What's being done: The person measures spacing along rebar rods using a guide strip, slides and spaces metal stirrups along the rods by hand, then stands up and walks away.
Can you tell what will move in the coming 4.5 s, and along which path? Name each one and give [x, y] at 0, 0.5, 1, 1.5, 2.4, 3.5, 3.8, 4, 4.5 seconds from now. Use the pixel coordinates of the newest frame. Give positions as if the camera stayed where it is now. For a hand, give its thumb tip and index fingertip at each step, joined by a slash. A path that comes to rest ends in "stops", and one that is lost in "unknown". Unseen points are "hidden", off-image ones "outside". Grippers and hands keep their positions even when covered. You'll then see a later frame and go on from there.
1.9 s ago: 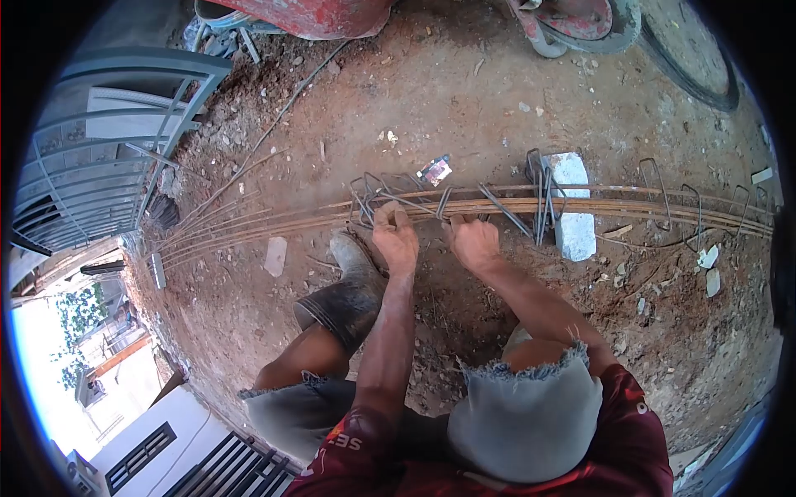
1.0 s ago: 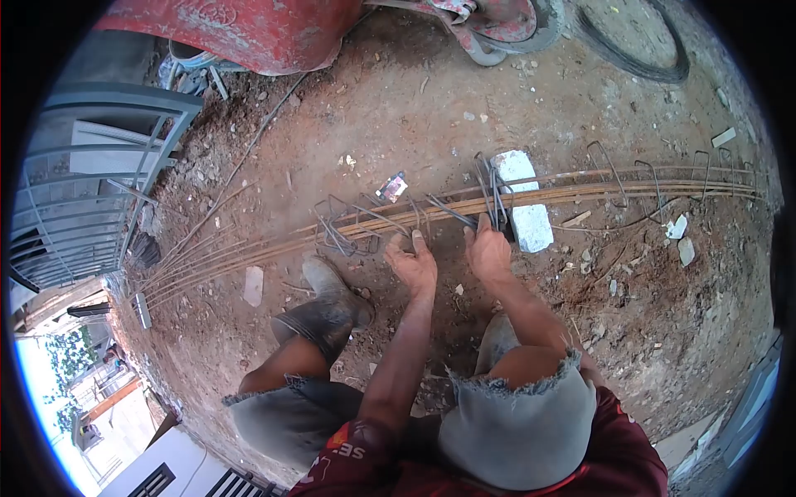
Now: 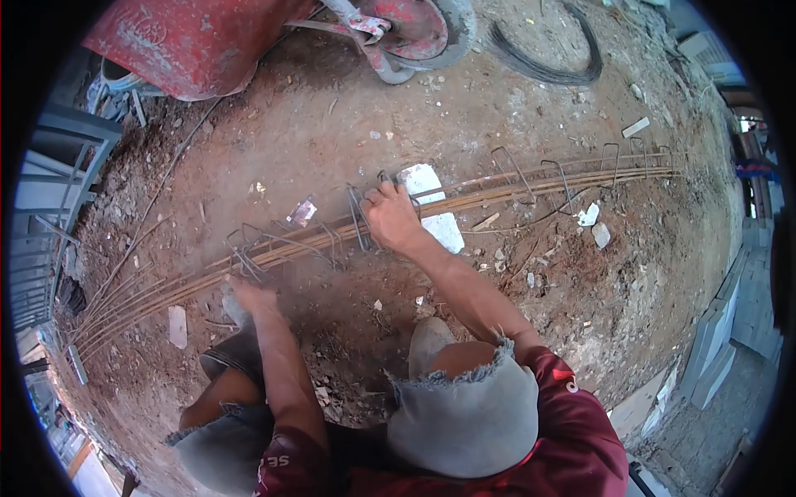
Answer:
bunch of grey metal stirrups: [393, 199] [400, 220] [377, 205] [390, 205] [403, 209] [391, 214] [395, 220] [395, 216] [400, 223]
small cluster of metal stirrups: [245, 260] [253, 276] [255, 261] [241, 257] stops
bent metal stirrup: [333, 242] [333, 242] [333, 242] [333, 242] [348, 236] hidden hidden hidden hidden
left hand: [227, 278]/[242, 270] [222, 290]/[233, 286] [232, 279]/[243, 278] [231, 254]/[220, 248] [356, 251]/[348, 243] [396, 223]/[395, 225] [386, 219]/[383, 222] [380, 204]/[373, 210] [382, 213]/[365, 203]
right hand: [369, 210]/[369, 207] [371, 211]/[372, 208] [376, 208]/[374, 202] [376, 201]/[373, 193] [365, 225]/[372, 219] [402, 226]/[406, 223] [406, 254]/[410, 253] [405, 241]/[411, 233] [439, 236]/[440, 234]

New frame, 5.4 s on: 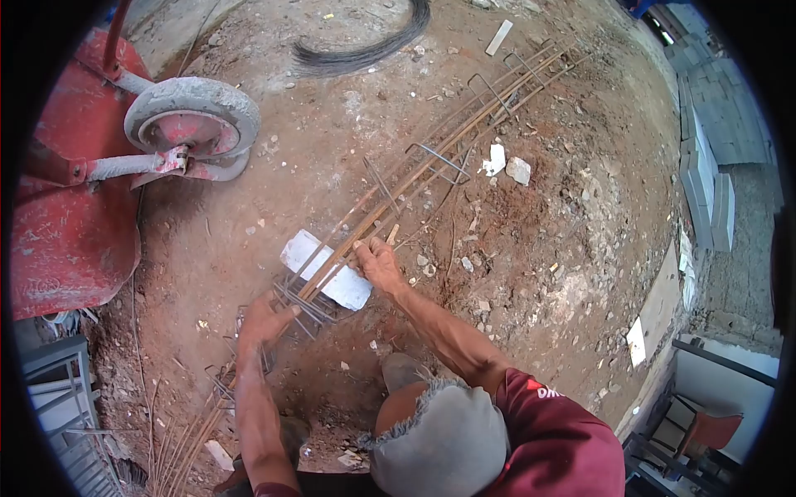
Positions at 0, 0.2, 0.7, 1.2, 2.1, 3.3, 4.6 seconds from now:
long rusty rebar rods: [292, 304] [290, 314] [294, 321] [289, 331] [286, 318] stops
left hand: [296, 309]/[288, 294] [299, 312]/[286, 301] [299, 313]/[291, 305] [260, 284]/[253, 291] [285, 279]/[287, 291] [301, 289]/[297, 291] [155, 397]/[149, 393]
right hand: [356, 243]/[358, 256] [349, 244]/[350, 257] [353, 257]/[362, 270] [355, 257]/[358, 264] [321, 315]/[330, 313] [322, 315]/[324, 307] [318, 359]/[309, 346]

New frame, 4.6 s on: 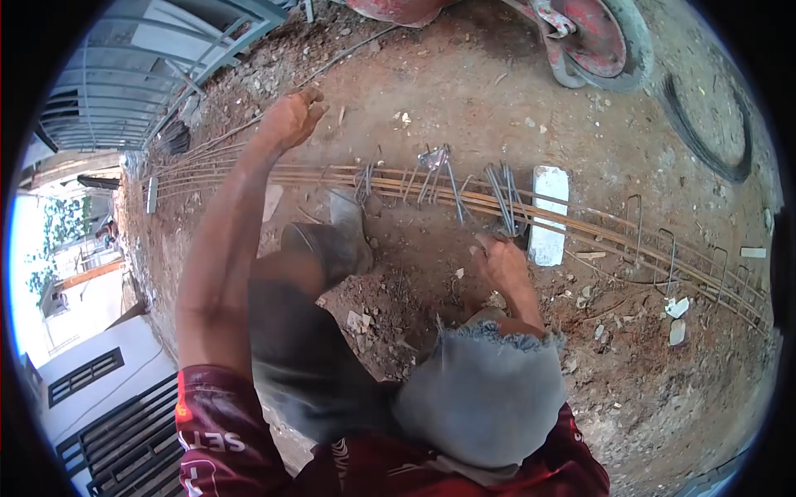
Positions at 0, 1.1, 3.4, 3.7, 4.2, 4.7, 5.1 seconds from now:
left hand: [322, 107]/[317, 99] [283, 185]/[285, 187] [229, 395]/[244, 405] [144, 326]/[155, 327] [149, 326]/[155, 330] [146, 328]/[154, 329] [117, 338]/[121, 336]
right hand: [476, 252]/[479, 236] [384, 119]/[400, 123] [215, 178]/[235, 172] [110, 188]/[120, 179] [40, 268]/[37, 266] [36, 306]/[33, 308] [117, 225]/[123, 219]

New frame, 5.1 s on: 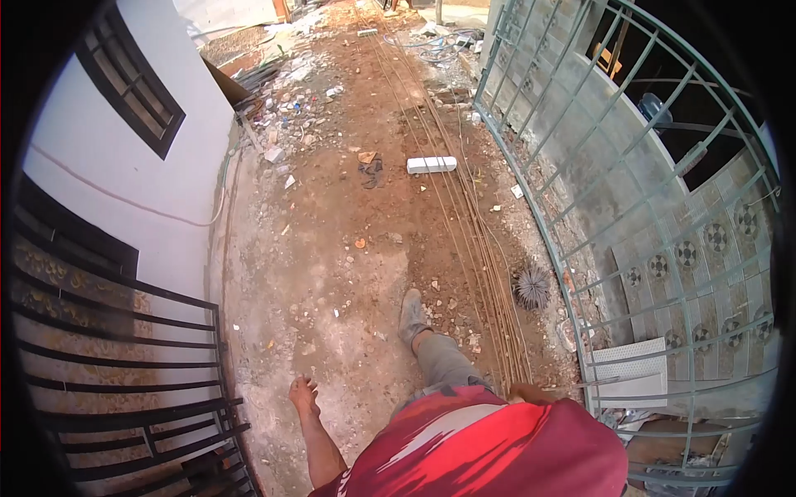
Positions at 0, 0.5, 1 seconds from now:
left hand: [299, 374]/[305, 376] [321, 270]/[323, 280] [311, 204]/[307, 214]
right hand: [506, 391]/[507, 387] [441, 224]/[450, 214] [428, 215]/[432, 221]

